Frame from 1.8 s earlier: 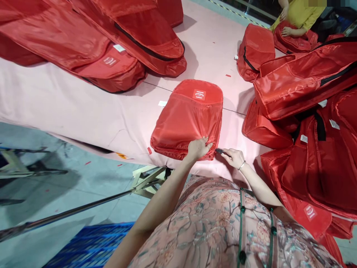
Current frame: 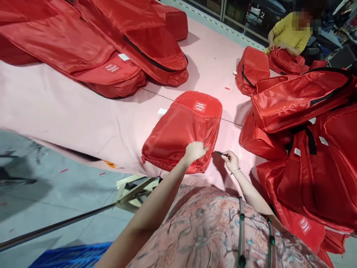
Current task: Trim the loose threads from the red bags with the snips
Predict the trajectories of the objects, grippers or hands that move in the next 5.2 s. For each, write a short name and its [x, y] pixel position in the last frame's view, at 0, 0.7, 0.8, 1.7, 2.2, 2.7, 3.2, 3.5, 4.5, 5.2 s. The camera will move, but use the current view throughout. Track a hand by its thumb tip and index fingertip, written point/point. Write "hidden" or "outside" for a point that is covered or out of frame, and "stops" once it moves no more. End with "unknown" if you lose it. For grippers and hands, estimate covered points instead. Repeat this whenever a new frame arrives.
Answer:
red bag with white logo: [184, 132] [184, 133] [184, 133] [193, 129] [188, 129] [190, 125] [191, 123] [192, 123] [192, 124] [196, 127]
small black thread snips: [220, 153] [218, 151] [218, 151] [230, 147] [206, 147] [204, 147] [197, 146] [197, 145] [216, 148] [214, 165]
left hand: [208, 149]/[202, 148] [209, 147]/[203, 148] [209, 147]/[203, 148] [186, 135]/[183, 142] [174, 143]/[171, 138] [191, 137]/[190, 138] [192, 135]/[191, 136] [191, 132]/[191, 133] [195, 134]/[195, 148] [201, 152]/[201, 156]
right hand: [223, 155]/[222, 154] [220, 152]/[219, 151] [219, 152]/[219, 151] [230, 151]/[230, 148] [204, 149]/[206, 147] [201, 150]/[204, 148] [196, 148]/[198, 148] [196, 146]/[198, 147] [216, 150]/[216, 152] [212, 168]/[213, 169]

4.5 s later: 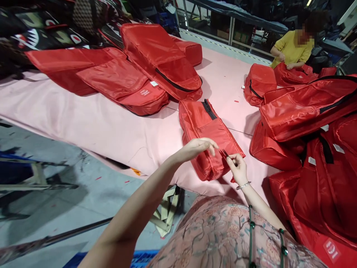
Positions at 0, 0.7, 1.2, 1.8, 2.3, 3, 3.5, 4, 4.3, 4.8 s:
red bag with white logo: [208, 136] [211, 138] [211, 139] [210, 138] [204, 141] [212, 149] [195, 142] [207, 136] stops
small black thread snips: [228, 156] [227, 173] [222, 171] [223, 172] [214, 169] [258, 156] [247, 120] [229, 150] [229, 161] [221, 160]
left hand: [211, 144]/[211, 156] [215, 160]/[215, 164] [217, 159]/[215, 163] [217, 156]/[215, 161] [195, 138]/[194, 128] [163, 143]/[158, 132] [160, 165]/[158, 167] [206, 165]/[206, 157] [213, 164]/[214, 160] [206, 162]/[208, 165]
right hand: [228, 159]/[228, 160] [226, 176]/[226, 176] [221, 174]/[223, 176] [221, 173]/[223, 176] [213, 172]/[214, 162] [256, 159]/[255, 152] [245, 125]/[246, 120] [223, 151]/[228, 151] [226, 164]/[230, 161] [220, 163]/[224, 160]

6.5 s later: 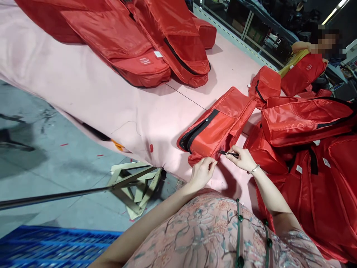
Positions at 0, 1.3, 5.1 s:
left hand: [214, 163]/[214, 163] [218, 163]/[216, 165] [204, 164]/[199, 166]

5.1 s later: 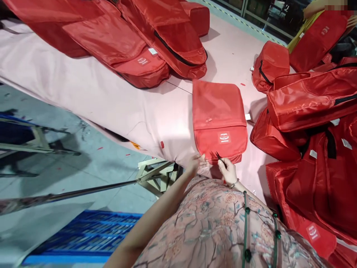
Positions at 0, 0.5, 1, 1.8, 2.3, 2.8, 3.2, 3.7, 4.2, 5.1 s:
red bag with white logo: [219, 121] [214, 120] [209, 120] [196, 120] [195, 125] [194, 125] [193, 124] [193, 124] [192, 128] [188, 127]
small black thread snips: hidden [219, 164] [219, 163] [233, 137] [227, 148] [226, 151] [223, 151] [224, 150] [217, 149] [188, 142]

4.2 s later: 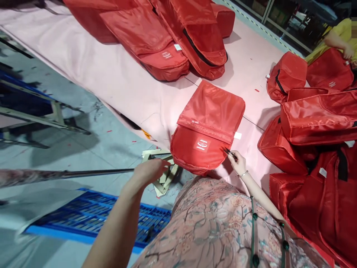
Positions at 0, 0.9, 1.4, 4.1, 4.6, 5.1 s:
red bag with white logo: [208, 128] [204, 127] [203, 125] [199, 125] [198, 125] [183, 137]
small black thread snips: [229, 153] [201, 141] hidden [236, 152] [249, 153] [242, 137]
right hand: [229, 155]/[228, 153] [202, 143]/[204, 140] unknown

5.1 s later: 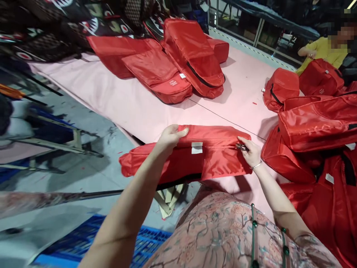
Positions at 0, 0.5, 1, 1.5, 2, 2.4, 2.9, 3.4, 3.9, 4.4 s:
red bag with white logo: [189, 153] [197, 143] [207, 149] [204, 149] [204, 149] [202, 149] [202, 149] [203, 150] [202, 150] [198, 149]
small black thread snips: [242, 147] [232, 119] [239, 141] [227, 128] [226, 126] [225, 126] [229, 126] [219, 133] [217, 133] [235, 131]
right hand: [241, 146]/[238, 138] [230, 121]/[233, 122] [237, 143]/[239, 144] [222, 133]/[227, 135] [221, 134]/[228, 135] [221, 134]/[227, 134] [224, 131]/[228, 129] [224, 131]/[225, 132] [222, 131]/[223, 133] [237, 134]/[237, 131]

